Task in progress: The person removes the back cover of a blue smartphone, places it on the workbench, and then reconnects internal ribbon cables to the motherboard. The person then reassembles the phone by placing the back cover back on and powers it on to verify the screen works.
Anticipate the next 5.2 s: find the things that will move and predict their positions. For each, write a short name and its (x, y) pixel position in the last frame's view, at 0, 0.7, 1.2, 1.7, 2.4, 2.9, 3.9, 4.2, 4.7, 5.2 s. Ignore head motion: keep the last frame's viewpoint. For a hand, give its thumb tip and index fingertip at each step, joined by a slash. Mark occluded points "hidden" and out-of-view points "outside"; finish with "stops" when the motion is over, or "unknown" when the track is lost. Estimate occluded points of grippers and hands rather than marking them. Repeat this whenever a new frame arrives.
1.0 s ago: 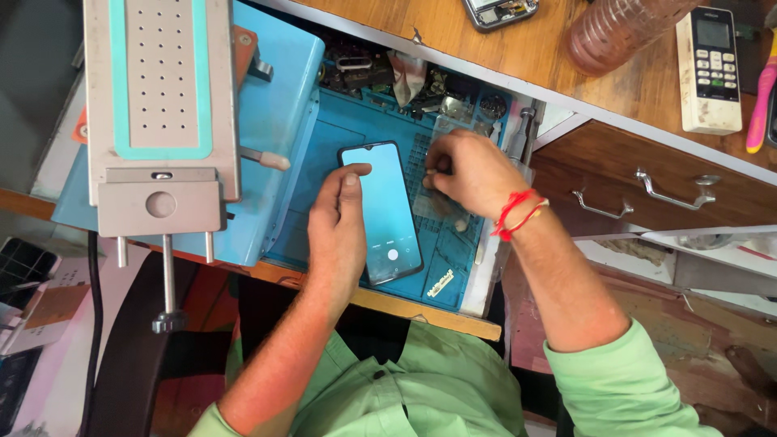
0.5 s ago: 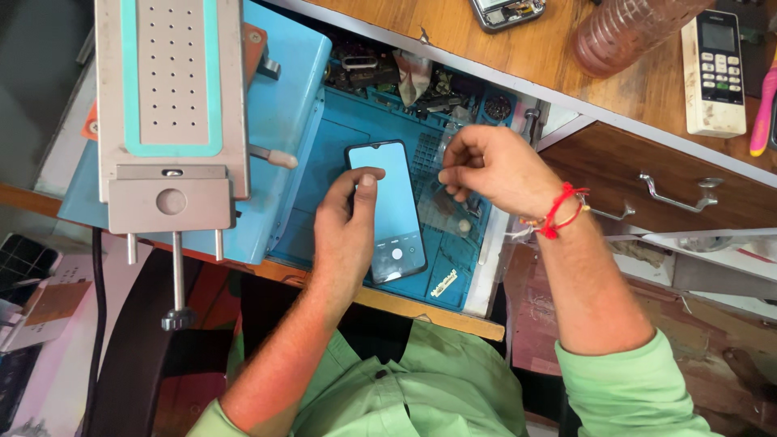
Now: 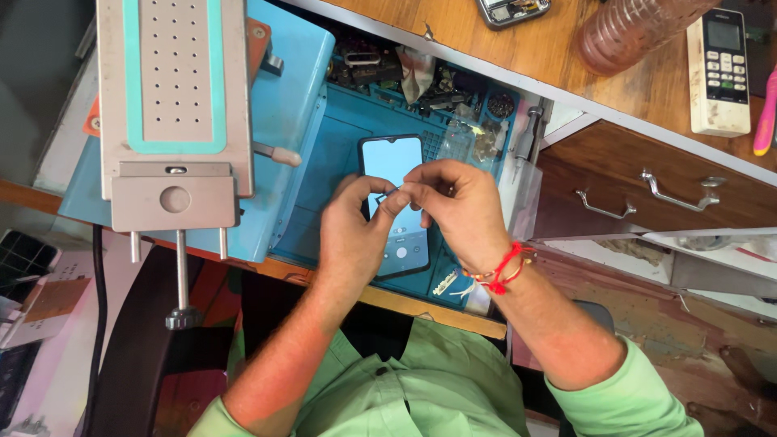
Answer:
blue smartphone: (395, 206) (395, 206) (390, 192) (423, 206) (428, 211) (431, 209) (421, 203) (414, 209) (373, 266) outside
small SIM tray with yellow card: (388, 197) (390, 191) (364, 181) (371, 185) (375, 183) (372, 180) hidden hidden hidden hidden
left hand: (408, 193)/(389, 191) (399, 195)/(391, 192) (369, 185)/(371, 181) (370, 186)/(371, 191) (376, 187)/(372, 197) (370, 184)/(368, 193) (366, 172)/(374, 155) (399, 179)/(350, 142) (416, 278)/(357, 212) (72, 284)/(102, 208)
right hand: (408, 187)/(408, 185) (418, 210)/(437, 159) (404, 259)/(412, 187) (457, 204)/(429, 173) (464, 200)/(426, 179) (448, 222)/(431, 175) (420, 240)/(447, 163) (413, 246)/(442, 169) (424, 305)/(413, 230) (353, 210)/(364, 164)

